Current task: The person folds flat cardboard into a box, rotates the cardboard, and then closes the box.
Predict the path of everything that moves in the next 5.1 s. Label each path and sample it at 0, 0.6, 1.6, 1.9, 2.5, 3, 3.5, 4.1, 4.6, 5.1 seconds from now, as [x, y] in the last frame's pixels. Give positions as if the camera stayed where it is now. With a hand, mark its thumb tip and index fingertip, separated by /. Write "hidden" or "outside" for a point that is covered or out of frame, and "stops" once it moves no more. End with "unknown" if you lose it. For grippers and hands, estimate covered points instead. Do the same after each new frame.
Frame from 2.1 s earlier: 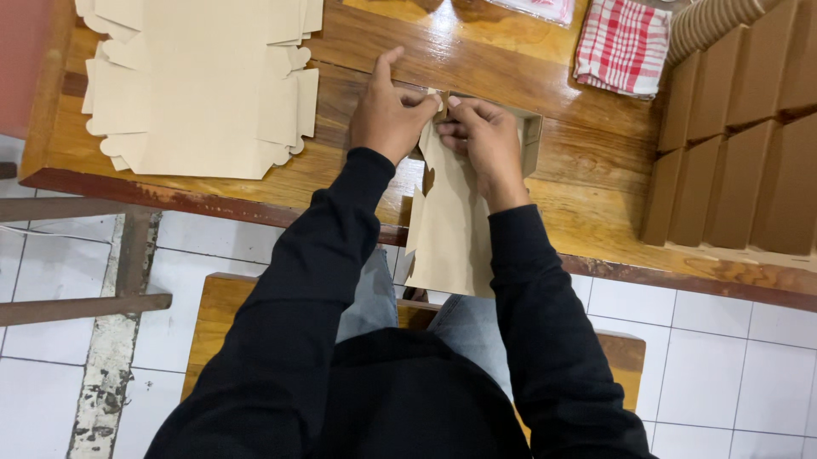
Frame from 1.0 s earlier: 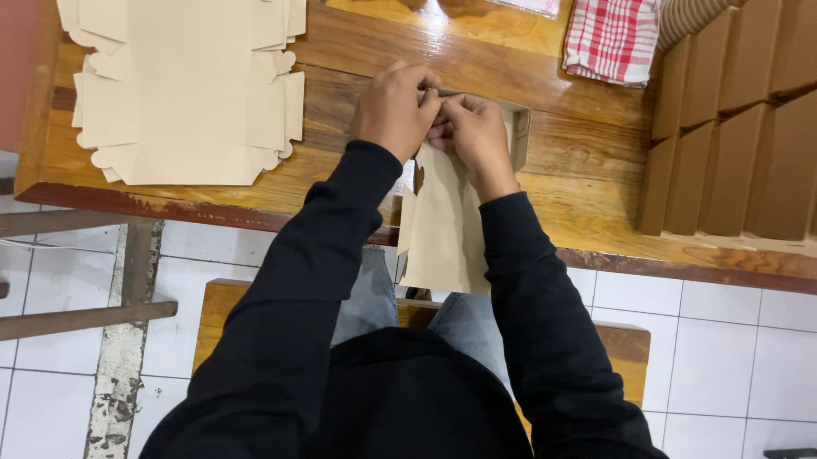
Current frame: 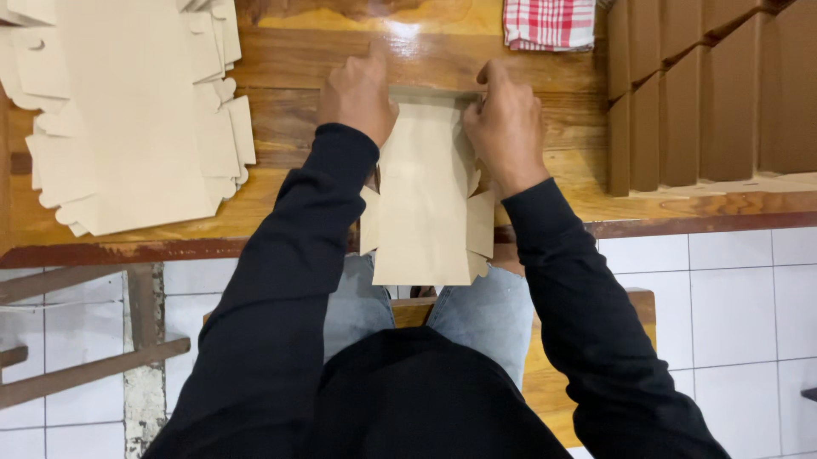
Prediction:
left hand: [373, 100]/[374, 63] [365, 119]/[354, 98] [348, 158]/[347, 142] [348, 157]/[347, 142] [347, 191]/[342, 178] [351, 168]/[346, 156] [447, 274]/[437, 230] [457, 290]/[448, 231] [455, 290]/[448, 231] [400, 224]/[363, 176]
right hand: [487, 105]/[484, 83] [486, 116]/[502, 106] [517, 157]/[520, 151] [515, 157]/[519, 152] [525, 177]/[526, 174] [519, 157]/[513, 161] [475, 120]/[494, 114] [465, 125]/[480, 111] [467, 128]/[484, 108] [462, 124]/[488, 100]

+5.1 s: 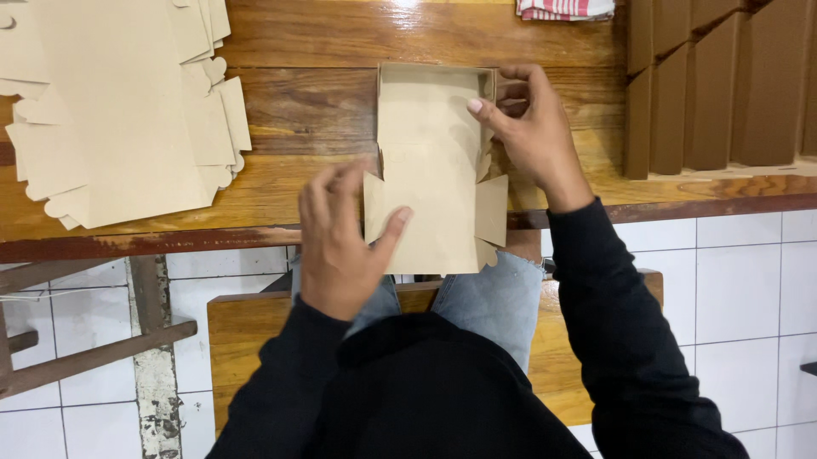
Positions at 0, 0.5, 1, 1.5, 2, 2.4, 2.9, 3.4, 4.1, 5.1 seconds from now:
tan cardboard clamshell box: [434, 168] [436, 168] [434, 170] [434, 169] [436, 168] [441, 174] [441, 175] [438, 173] [436, 176] [437, 186]
left hand: [407, 212]/[367, 161] [400, 231]/[368, 179] [397, 209]/[378, 150] [392, 210]/[379, 144] [394, 211]/[382, 154] [396, 216]/[378, 180] [396, 215]/[375, 182] [401, 217]/[378, 166] [404, 217]/[380, 163] [382, 211]/[349, 144]
right hand: [472, 102]/[500, 75] [490, 205]/[502, 182] [477, 209]/[502, 148] [489, 199]/[497, 141] [499, 190]/[497, 156] [503, 205]/[501, 180] [507, 205]/[494, 171] [474, 235]/[494, 156] [471, 244]/[491, 179] [466, 230]/[481, 189]

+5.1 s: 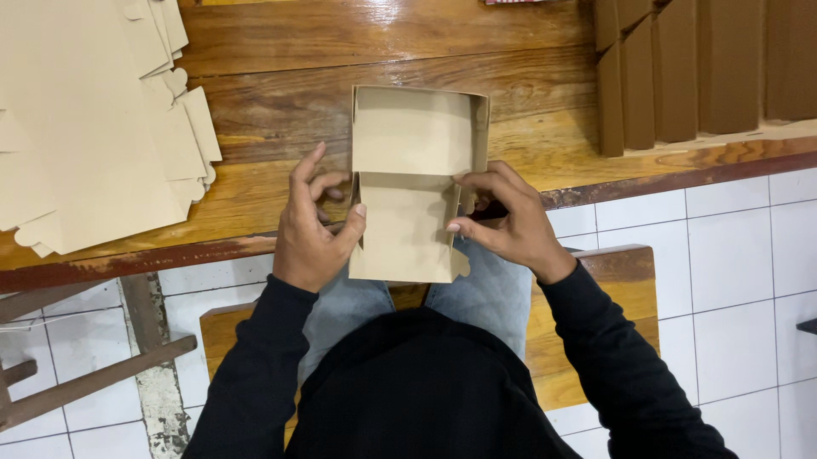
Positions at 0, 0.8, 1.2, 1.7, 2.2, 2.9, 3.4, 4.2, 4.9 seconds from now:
tan cardboard clamshell box: [414, 181] [414, 147] [410, 145] [413, 148] stops
left hand: [360, 211]/[319, 147] [352, 165]/[318, 114] [355, 150]/[321, 103] [356, 156]/[341, 129] [340, 150]/[370, 114] [364, 161]/[353, 124] [495, 229]/[458, 163] [455, 195]/[429, 146] [447, 191]/[430, 149]
right hand: [447, 223]/[458, 181] [470, 168]/[463, 136] [463, 150]/[489, 147] [472, 158]/[452, 123] [458, 150]/[447, 135] [465, 151]/[455, 138] [470, 146]/[458, 136] [459, 171]/[457, 136] [461, 167]/[457, 139]

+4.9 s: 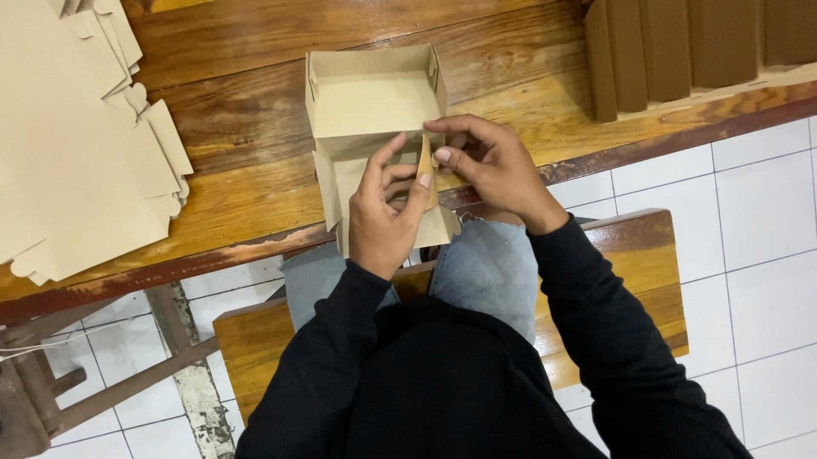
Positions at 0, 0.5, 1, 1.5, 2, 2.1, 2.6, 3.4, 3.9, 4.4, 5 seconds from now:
left hand: [421, 180]/[399, 137] [426, 179]/[424, 145] [438, 181]/[433, 146] [439, 179]/[436, 146] [447, 185]/[439, 147] [449, 185]/[439, 148] [431, 188]/[439, 165] [433, 187]/[437, 179] [427, 192]/[417, 149] [415, 186]/[411, 177] [290, 151]/[274, 97]
right hand: [435, 153]/[427, 124] [435, 156]/[429, 123] [442, 141]/[428, 122] [447, 143]/[430, 127] [444, 146]/[432, 122] [439, 148]/[429, 120] [448, 173]/[455, 146] [461, 156]/[458, 136] [454, 157]/[457, 137] [442, 168]/[454, 162] [435, 163]/[445, 163]

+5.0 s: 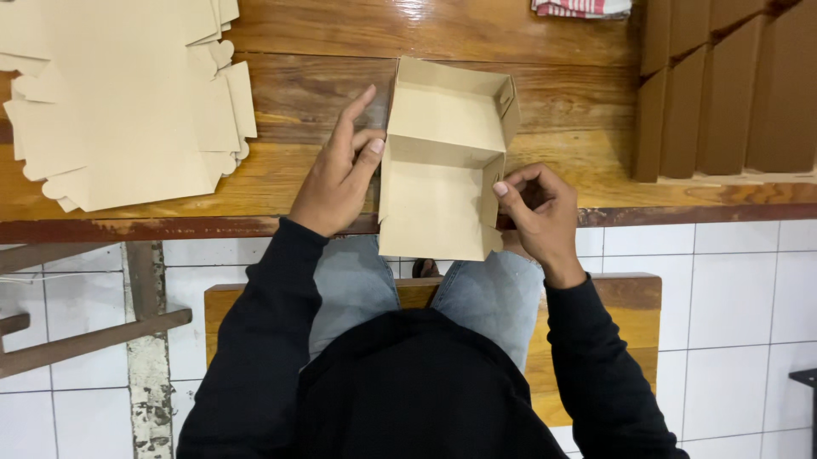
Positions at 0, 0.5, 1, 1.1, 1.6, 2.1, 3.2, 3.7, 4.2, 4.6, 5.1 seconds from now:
tan cardboard clamshell box: [446, 156] [430, 122] [438, 127] stops
left hand: [374, 140]/[372, 87] [382, 143]/[350, 92] [403, 171]/[354, 92] [405, 172]/[357, 94] [413, 166]/[356, 94] [403, 162]/[371, 90] [409, 169]/[344, 89] [402, 164]/[340, 88] [400, 164]/[348, 93] [396, 162]/[354, 95] [391, 158]/[357, 97]
right hand: [494, 184]/[502, 186] [501, 128]/[518, 122] [413, 176]/[419, 162] [418, 173]/[423, 161] [420, 172]/[422, 159] [425, 168]/[428, 150] [421, 176]/[417, 163] [415, 182]/[411, 165] [417, 180]/[408, 164] [418, 185]/[405, 173] [426, 184]/[416, 163]

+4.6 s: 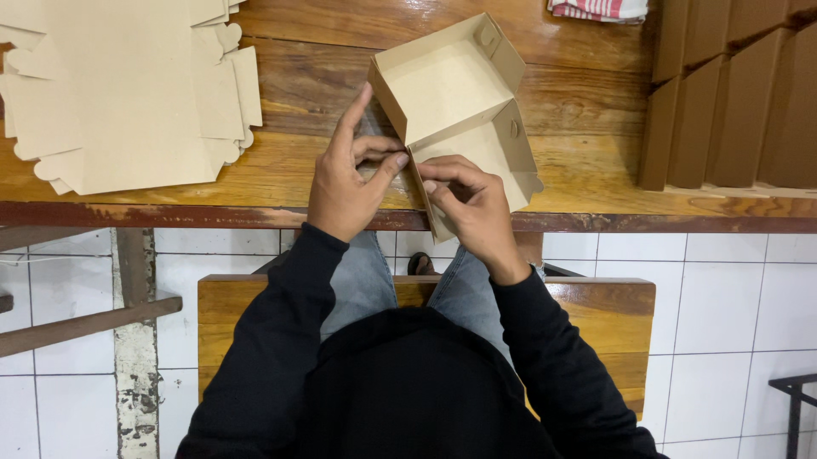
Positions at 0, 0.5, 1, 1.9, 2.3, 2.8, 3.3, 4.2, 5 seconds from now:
tan cardboard clamshell box: [456, 126] [455, 125] [462, 125] [464, 132] [466, 127] [473, 127] [473, 127] [471, 122] [467, 117]
left hand: [406, 159]/[367, 88] [402, 155]/[370, 90] [420, 165]/[376, 90] [410, 159]/[376, 92] [411, 158]/[380, 95] [439, 217]/[406, 104] [420, 209]/[405, 105] [412, 202]/[393, 99] [442, 233]/[427, 232]
right hand: [427, 183]/[415, 171] [434, 182]/[425, 161] [438, 186]/[434, 168] [498, 125]/[492, 108] [516, 162]/[580, 85] [531, 194]/[548, 171] [509, 224]/[555, 172] [494, 209]/[515, 165] [479, 191]/[479, 177]

